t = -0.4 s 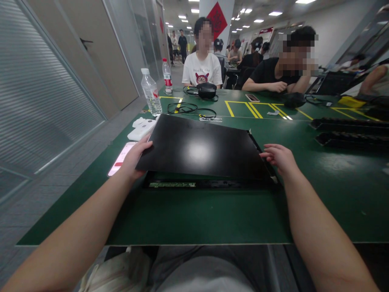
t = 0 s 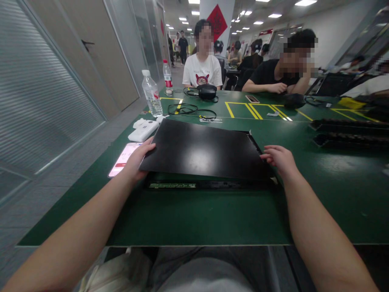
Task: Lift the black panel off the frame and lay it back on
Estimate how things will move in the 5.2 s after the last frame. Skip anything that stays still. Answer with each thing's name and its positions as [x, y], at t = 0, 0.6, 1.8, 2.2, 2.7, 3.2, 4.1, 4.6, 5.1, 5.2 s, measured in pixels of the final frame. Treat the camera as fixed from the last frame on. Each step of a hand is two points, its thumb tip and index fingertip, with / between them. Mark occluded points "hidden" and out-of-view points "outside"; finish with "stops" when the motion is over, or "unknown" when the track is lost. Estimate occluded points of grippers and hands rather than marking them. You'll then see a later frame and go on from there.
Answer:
left hand: [159, 146]/[163, 134] [164, 147]/[166, 139] [165, 148]/[167, 139] [165, 149]/[167, 140] [165, 149]/[166, 140] [167, 148]/[166, 139] [165, 150]/[165, 140] stops
right hand: [263, 152]/[264, 149] [265, 153]/[265, 150] [263, 154]/[261, 153] [263, 154]/[260, 154] stops

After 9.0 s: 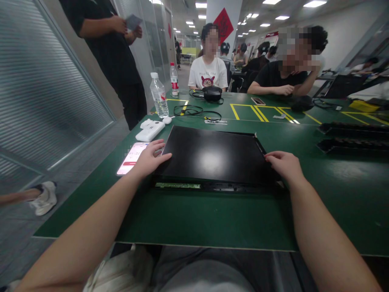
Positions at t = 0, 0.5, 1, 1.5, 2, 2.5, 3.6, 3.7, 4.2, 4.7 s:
left hand: [173, 154]/[170, 147] [174, 159]/[170, 151] [175, 159]/[170, 154] [174, 160]/[169, 153] [175, 160]/[170, 154] [175, 160]/[170, 154] [171, 180]/[177, 160] [170, 180]/[177, 162] stops

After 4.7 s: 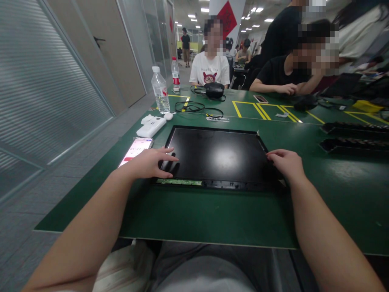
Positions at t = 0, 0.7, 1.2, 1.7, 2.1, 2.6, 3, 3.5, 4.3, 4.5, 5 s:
glossy black panel: [216, 154] [216, 154] [216, 154] [216, 154] [216, 152] [215, 151] [215, 150] [216, 149] [216, 148] stops
left hand: [171, 175]/[177, 161] [175, 160]/[172, 151] [168, 152]/[165, 152] [163, 152]/[167, 151] [163, 143]/[166, 140] [167, 144]/[165, 138] [172, 145]/[166, 139] [176, 144]/[172, 139] [172, 143]/[174, 135] [170, 140]/[174, 135] [173, 145]/[175, 133]

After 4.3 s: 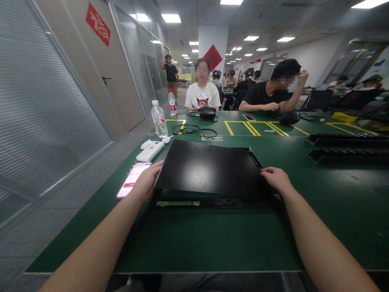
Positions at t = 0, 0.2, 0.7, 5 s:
glossy black panel: [210, 168] [211, 167] [211, 166] [290, 153]
left hand: [169, 166]/[172, 158] [168, 164]/[172, 158] [171, 169]/[172, 157] [175, 183]/[171, 169]
right hand: [261, 173]/[259, 173] [261, 173]/[259, 173] [262, 169]/[261, 167] [298, 166]/[305, 163]

